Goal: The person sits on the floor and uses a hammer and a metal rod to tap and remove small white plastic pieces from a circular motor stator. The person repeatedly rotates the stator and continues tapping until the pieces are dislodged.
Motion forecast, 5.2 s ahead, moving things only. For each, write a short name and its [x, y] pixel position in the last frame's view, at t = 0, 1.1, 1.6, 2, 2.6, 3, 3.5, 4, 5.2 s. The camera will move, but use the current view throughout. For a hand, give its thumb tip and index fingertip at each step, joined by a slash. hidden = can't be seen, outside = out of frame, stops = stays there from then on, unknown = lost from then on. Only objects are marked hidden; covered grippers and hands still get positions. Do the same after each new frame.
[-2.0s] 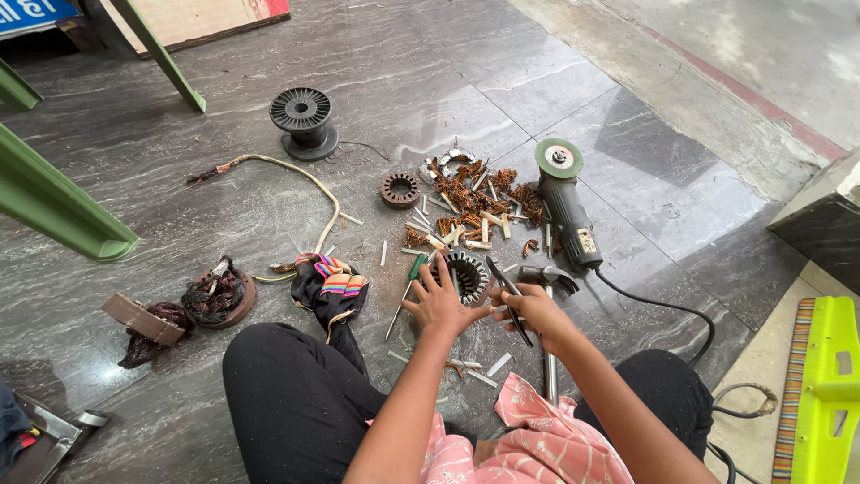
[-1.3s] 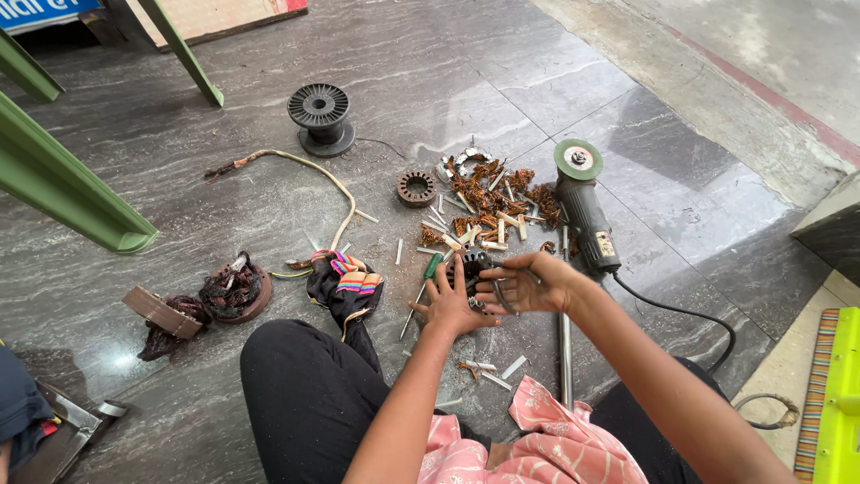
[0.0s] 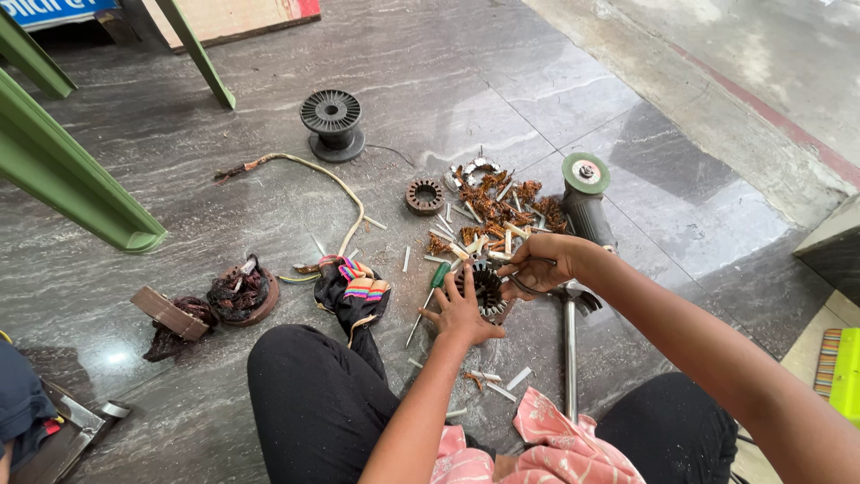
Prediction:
dark metal pliers: [519, 269] [510, 291] [505, 279] [511, 274] [502, 307] [525, 310] [533, 290] [496, 298] [516, 273]
small white plastic strip: hidden hidden hidden hidden [484, 277] [503, 267] hidden hidden hidden
right hand: [508, 262]/[499, 276] [520, 287]/[498, 287] [522, 269]/[495, 279] [503, 264]/[502, 277] [502, 323]/[517, 326] [531, 337]/[534, 343] [537, 293]/[524, 295] [512, 284]/[496, 296] [527, 262]/[522, 279]

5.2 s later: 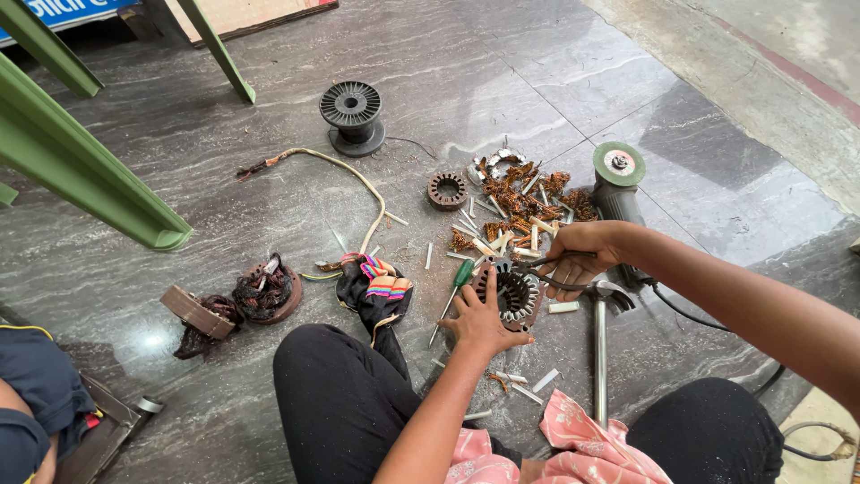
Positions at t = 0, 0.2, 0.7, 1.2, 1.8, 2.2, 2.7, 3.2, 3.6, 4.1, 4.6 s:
dark metal pliers: [540, 268] [542, 267] [549, 271] [522, 294] [532, 310] [534, 295] [533, 297] [531, 295] [541, 299] [536, 302] [533, 332]
left hand: [528, 343]/[488, 268] [530, 344]/[489, 269] [537, 342]/[490, 267] [524, 329]/[483, 261] [523, 337]/[489, 260] [519, 337]/[486, 257] [521, 340]/[488, 261] [519, 335]/[485, 261] [514, 332]/[483, 257] [505, 336]/[482, 259] [511, 329]/[481, 255]
right hand: [552, 256]/[546, 273] [553, 252]/[548, 272] [544, 270]/[547, 282] [526, 289]/[518, 301] [531, 302]/[524, 308] [526, 302]/[536, 293] [534, 307]/[547, 311] [532, 307]/[550, 311] [540, 308]/[557, 306] [542, 318]/[559, 318] [548, 354]/[557, 353]

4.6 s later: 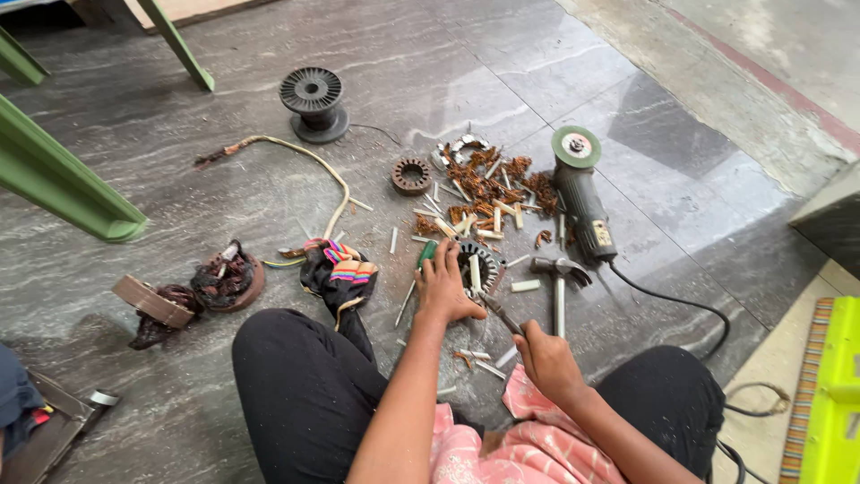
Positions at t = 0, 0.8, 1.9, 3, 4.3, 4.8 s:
large slotted motor stator with white inserts: [470, 270] [470, 278] [452, 275] [455, 275] [453, 270] [456, 277]
dark metal pliers: [503, 316] [524, 271] [480, 282] [473, 259] [504, 302] [476, 273]
small white plastic strip: [474, 272] [516, 220] hidden hidden hidden hidden
left hand: [482, 315]/[452, 243] [446, 311]/[476, 238] [450, 317]/[425, 241] [451, 317]/[434, 241] [453, 306]/[434, 236] [453, 312]/[440, 246]
right hand: [517, 337]/[526, 336] [528, 282]/[520, 287] [481, 278]/[475, 280] [472, 246]/[467, 260] [508, 298]/[503, 307] [482, 262]/[478, 274]

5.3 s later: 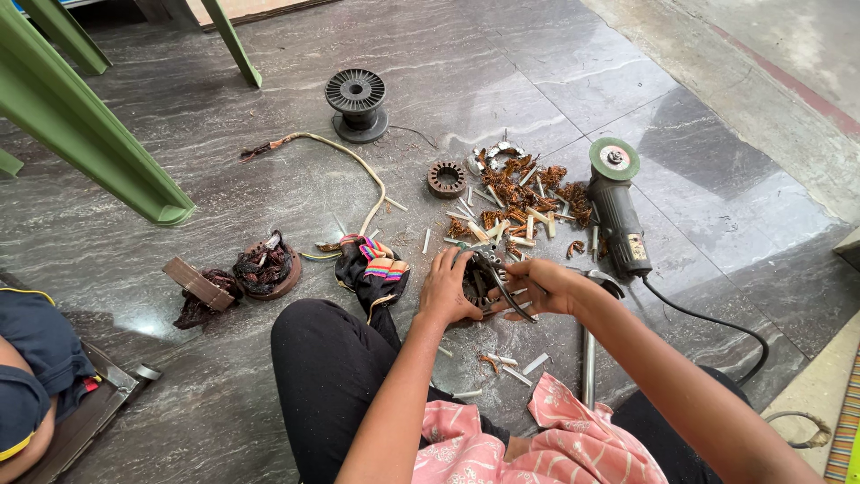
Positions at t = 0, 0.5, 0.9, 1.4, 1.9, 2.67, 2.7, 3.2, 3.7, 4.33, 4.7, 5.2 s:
dark metal pliers: [501, 278] [508, 263] [492, 248] [496, 250] [497, 269] [488, 274] [488, 275] [514, 320] [536, 289] [501, 281] [496, 276] [492, 268]
small white plastic strip: hidden hidden hidden hidden hidden hidden hidden [494, 278] [524, 245] [529, 254] stops
right hand: [509, 265]/[508, 283] [510, 256]/[515, 277] [494, 239]/[506, 255] [479, 256]/[500, 268] [492, 257]/[492, 272] [484, 283]/[496, 282] [486, 285]/[498, 283] [519, 341]/[537, 339] [533, 310]/[544, 318] [508, 291]/[505, 283] [505, 286]/[501, 276] [504, 254]/[494, 255]

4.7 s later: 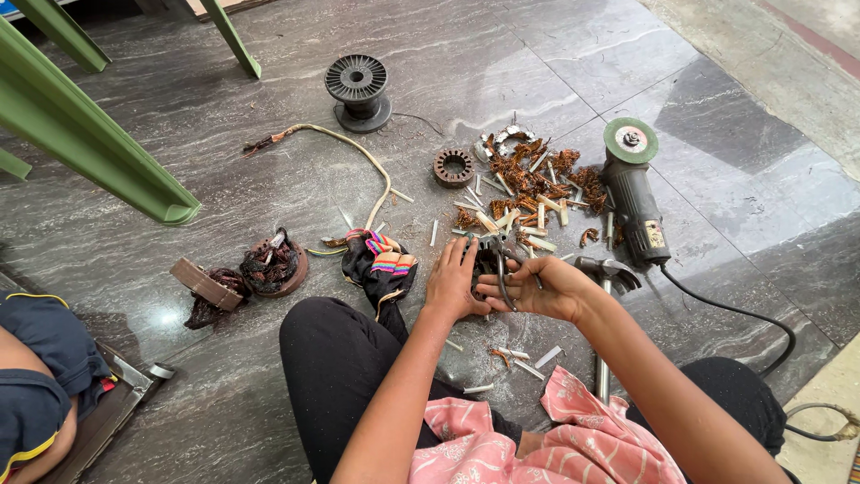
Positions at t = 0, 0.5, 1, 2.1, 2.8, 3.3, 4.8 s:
dark metal pliers: [507, 266] [503, 258] [501, 258] [524, 271] [513, 259] [501, 260] [534, 279]
left hand: [483, 309]/[473, 238] [484, 313]/[473, 239] [487, 311]/[472, 236] [484, 303]/[471, 234] [487, 310]/[474, 238] [487, 309]/[472, 235] [502, 297]/[461, 230]
right hand: [517, 276]/[512, 266] [515, 244]/[504, 245] [502, 255]/[503, 252] [532, 276]/[522, 266] [522, 244]/[504, 251] [509, 250]/[505, 266] [544, 259]/[526, 266]

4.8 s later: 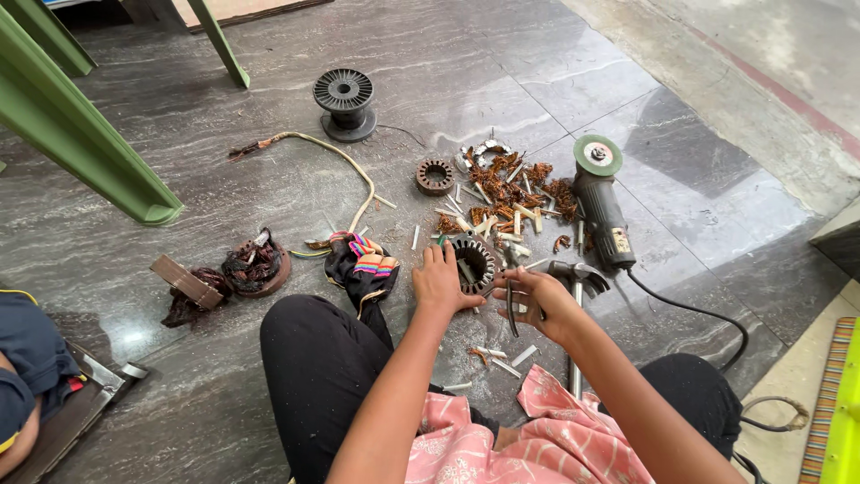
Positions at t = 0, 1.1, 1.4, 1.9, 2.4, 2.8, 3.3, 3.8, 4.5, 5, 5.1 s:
dark metal pliers: [512, 288] [492, 268] [492, 277] [496, 286] [539, 288] [491, 286] [489, 293] [494, 295] [493, 284] stops
right hand: [522, 268]/[504, 275] [488, 253]/[492, 273] [482, 264]/[487, 286] [494, 298]/[508, 309] [538, 296]/[524, 291] [502, 279]/[481, 279] [498, 281]/[479, 286] [502, 284]/[483, 288] [493, 273]/[483, 286] [491, 292]/[493, 308] [494, 293]/[500, 308]

